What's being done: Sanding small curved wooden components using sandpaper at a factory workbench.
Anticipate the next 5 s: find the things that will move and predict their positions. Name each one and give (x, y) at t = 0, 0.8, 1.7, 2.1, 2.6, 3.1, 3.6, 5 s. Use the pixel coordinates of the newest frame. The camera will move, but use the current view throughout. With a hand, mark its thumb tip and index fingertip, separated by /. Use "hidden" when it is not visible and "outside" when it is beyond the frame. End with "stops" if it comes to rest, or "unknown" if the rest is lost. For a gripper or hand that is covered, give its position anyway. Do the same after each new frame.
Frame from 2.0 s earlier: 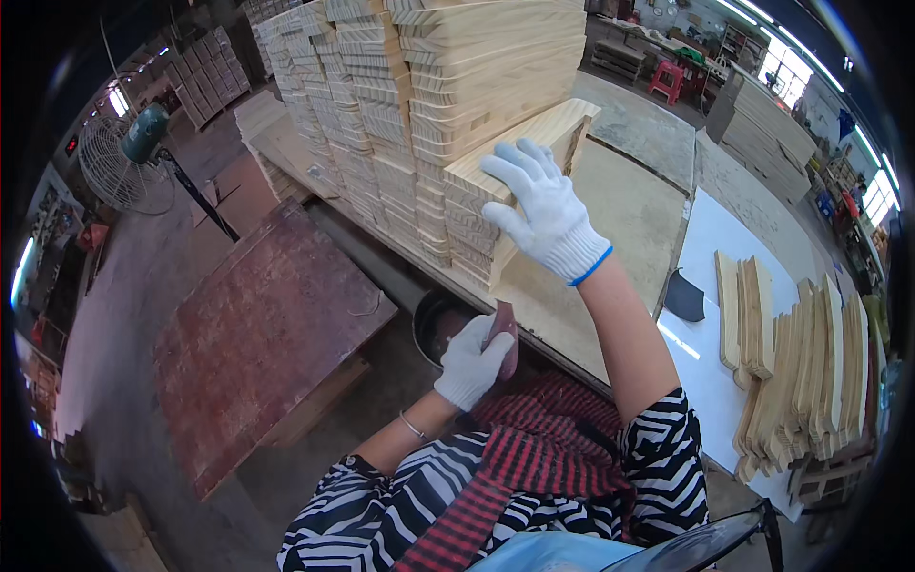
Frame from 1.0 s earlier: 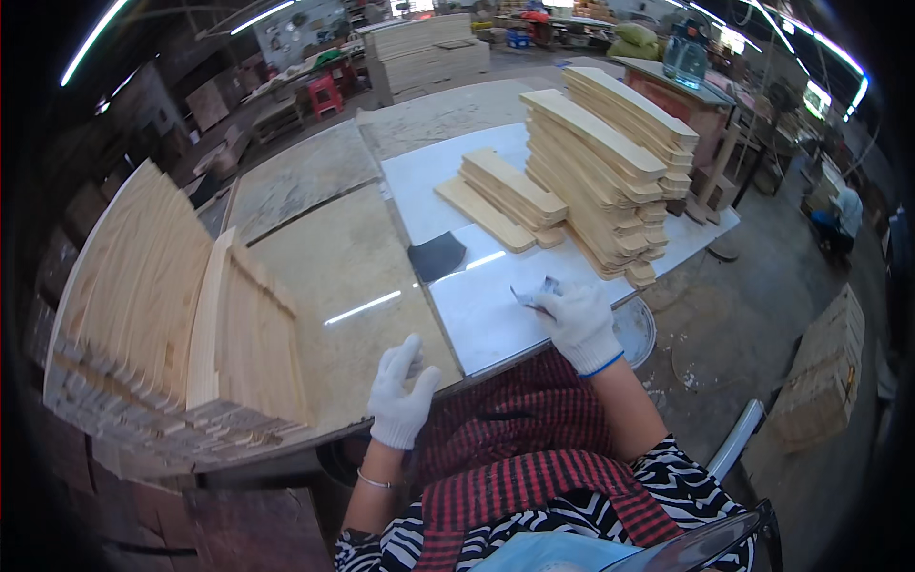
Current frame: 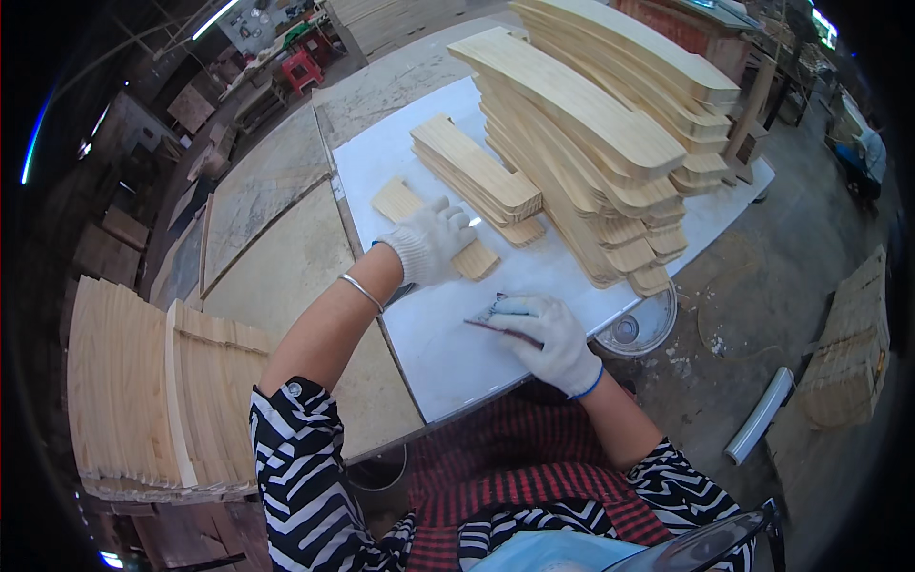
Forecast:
folded red sandpaper: (500, 320) (625, 345) (562, 363) (609, 314) (583, 343) (554, 333) (551, 318) (469, 391)
curved notched wooden piece: (435, 229) (464, 345) (471, 356) (471, 365) (467, 355) (460, 357) (463, 355) (370, 291)
left hand: (449, 265)/(463, 235) (516, 369)/(515, 327) (523, 372)/(518, 329) (516, 385)/(523, 343) (523, 371)/(512, 318) (526, 373)/(523, 322) (523, 368)/(513, 311) (339, 275)/(350, 251)
right hand: (502, 338)/(498, 321) (622, 354)/(631, 332) (538, 388)/(536, 360) (604, 326)/(607, 295) (581, 371)/(583, 340) (540, 360)/(540, 330) (540, 338)/(532, 314) (474, 406)/(455, 375)

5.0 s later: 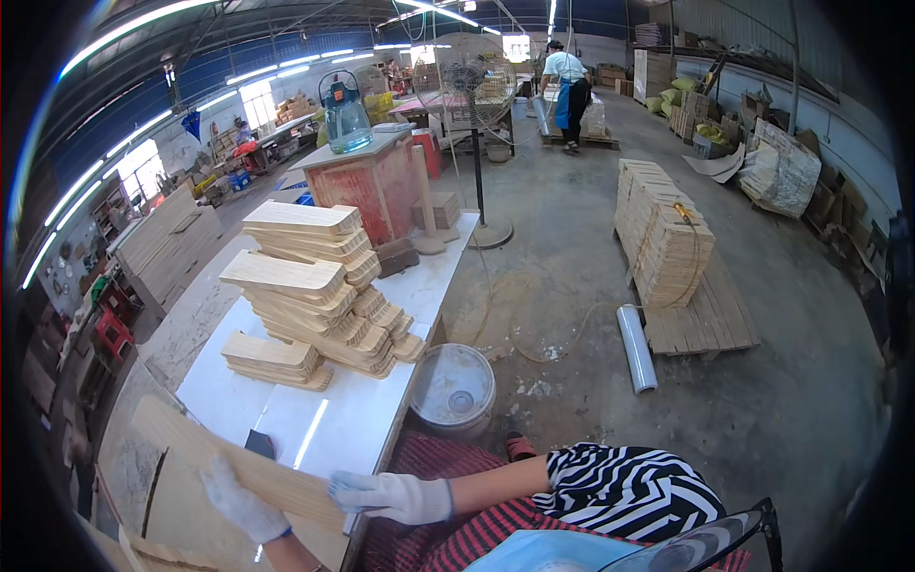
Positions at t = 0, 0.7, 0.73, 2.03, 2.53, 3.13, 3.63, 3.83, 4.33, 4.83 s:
folded red sandpaper: (347, 493) (341, 444) (338, 450) (303, 498) (307, 448) (332, 494) (303, 479) (306, 492) (314, 424) (340, 438)
curved notched wooden piece: (243, 466) (269, 458) (266, 466) (268, 475) (263, 482) (225, 480) (254, 480) (255, 477) (256, 482) (254, 485)
left hand: (217, 457)/(216, 444) (263, 460)/(275, 438) (262, 465)/(274, 444) (257, 472)/(259, 456) (250, 472)/(254, 457) (246, 473)/(217, 450) (250, 477)/(252, 460) (252, 473)/(252, 459) (251, 479)/(245, 461) (282, 488)/(264, 470)
right hand: (362, 504)/(328, 487) (346, 457)/(330, 431) (348, 457)/(331, 433) (328, 505)/(305, 505) (326, 454)/(287, 443) (324, 486)/(305, 475) (321, 496)/(297, 496) (315, 498)/(302, 497) (320, 452)/(296, 443) (359, 447)/(322, 436)

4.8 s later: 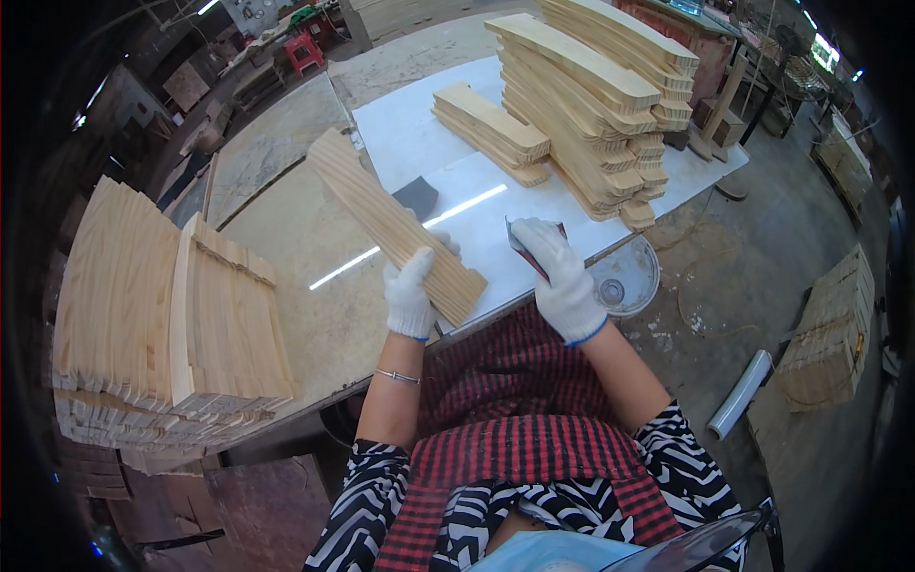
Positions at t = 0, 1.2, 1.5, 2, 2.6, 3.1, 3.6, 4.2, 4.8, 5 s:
folded red sandpaper: (530, 246) (497, 288) (516, 264) (479, 252) (481, 257) (454, 242) (489, 214) stops
curved notched wooden piece: (396, 229) (396, 229) (416, 266) (476, 332) (472, 330) (460, 328) (345, 306) (310, 284) (217, 261) (160, 289)
left hand: (425, 249)/(417, 221) (452, 288)/(437, 241) (431, 296)/(441, 264) (468, 339)/(498, 333) (453, 338)/(487, 331) (455, 336)/(478, 330) (347, 309)/(319, 299) (327, 296)/(306, 283) (236, 294)/(208, 259) (178, 304)/(151, 278)
right hand: (538, 267)/(516, 232) (506, 297)/(478, 283) (513, 279)/(497, 266) (490, 257)/(476, 237) (482, 270)/(468, 253) (457, 256)/(461, 244) (487, 232)/(495, 220) stops

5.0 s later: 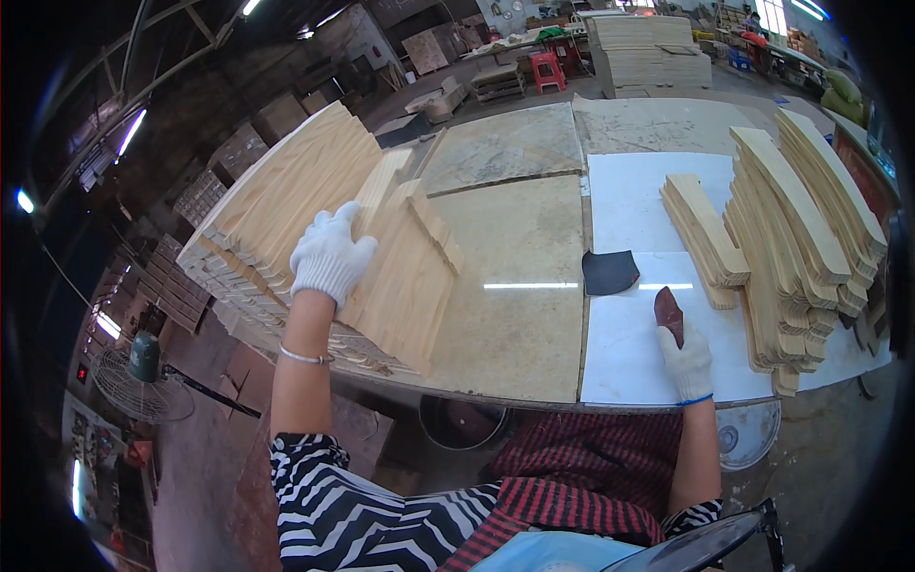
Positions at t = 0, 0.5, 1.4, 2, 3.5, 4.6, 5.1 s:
folded red sandpaper: (669, 315) (666, 315) (663, 317) (661, 317) (668, 382) (669, 387) (657, 398)
curved notched wooden piece: (357, 222) (372, 243) (485, 319) (487, 333) stops
curved notched wooden piece: (370, 248) (370, 248) (370, 248) (372, 235) (555, 441) (558, 437) (564, 433)
left hand: (368, 244)/(353, 209) (384, 267)/(363, 223) (497, 324)/(472, 289) (374, 235)/(361, 233) (569, 418)/(600, 432) (573, 420)/(606, 424) (581, 425)/(610, 417)
right hand: (662, 330)/(670, 320) (661, 331)/(669, 322) (658, 332)/(667, 322) (659, 333)/(665, 324) (664, 410)/(650, 380) (671, 410)/(657, 372) (659, 428)/(646, 385)

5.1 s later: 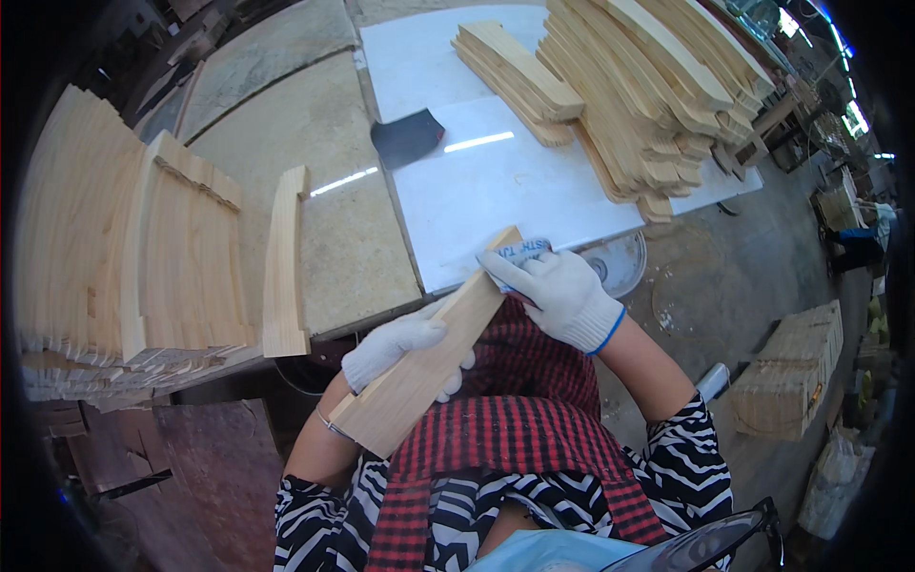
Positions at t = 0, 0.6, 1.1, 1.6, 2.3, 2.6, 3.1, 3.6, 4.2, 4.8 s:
folded red sandpaper: (516, 262) (520, 195) (531, 176) (533, 171) (530, 173) (524, 170) (524, 171) (525, 170) (532, 166) (545, 167)
curved notched wooden piece: (283, 262) (283, 262) (283, 262) (293, 267) (198, 220) (127, 218) (131, 228) (131, 228) (131, 228) hidden
curved notched wooden piece: (429, 346) (289, 246) (283, 250) (284, 253) (187, 194) (118, 211) (122, 220) stops
left hand: (444, 330)/(472, 300) (307, 266)/(266, 230) (304, 257)/(258, 237) (301, 257)/(261, 233) (220, 220)/(169, 161) (145, 219)/(118, 188) (142, 220)/(124, 207) (145, 237)/(143, 182) (145, 341)/(155, 281) (141, 332)/(145, 273)
right hand: (531, 292)/(499, 251) (520, 211)/(510, 171) (524, 191)/(531, 170) (525, 188)/(531, 169) (525, 190)/(531, 170) (519, 190)/(524, 170) (519, 190)/(528, 170) (522, 188)/(530, 170) (525, 184)/(532, 167) (534, 184)/(538, 157)

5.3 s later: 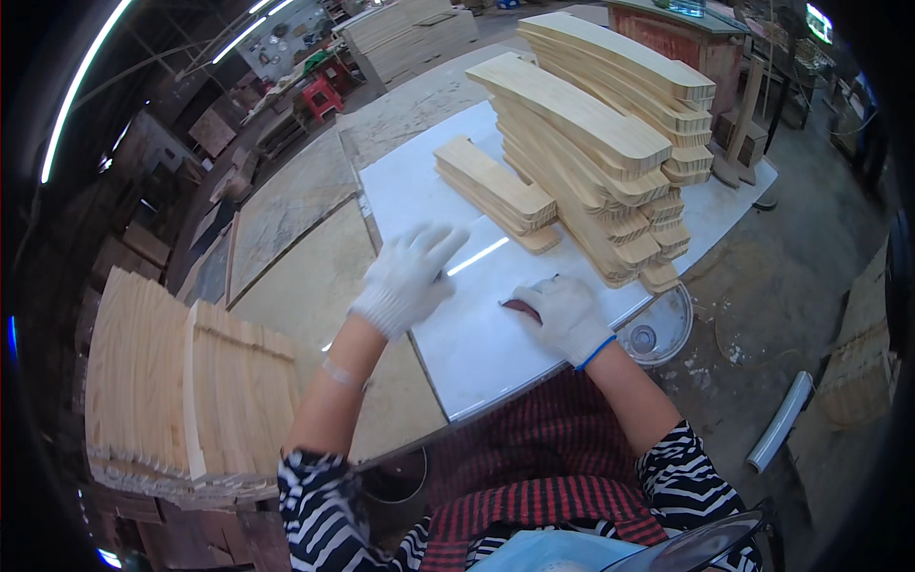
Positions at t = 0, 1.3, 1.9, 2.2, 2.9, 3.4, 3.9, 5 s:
folded red sandpaper: (526, 306) (549, 354) (523, 386) (628, 355) (538, 311) (535, 312) (583, 311) (549, 369)
curved notched wooden piece: (495, 176) (453, 377) (465, 368) (471, 379) (455, 373) (453, 371) (480, 401) (497, 436)
left hand: (445, 287)/(460, 234) (521, 382)/(511, 339) (521, 373)/(511, 328) (509, 397)/(506, 350) (527, 365)/(512, 323) (520, 363)/(505, 320) (509, 383)/(486, 345) (517, 401)/(511, 368)
right hand: (521, 310)/(522, 301) (547, 370)/(540, 338) (535, 402)/(522, 369) (618, 370)/(620, 336) (536, 333)/(529, 302) (534, 320)/(524, 298) (584, 323)/(574, 307) (544, 381)/(535, 341)

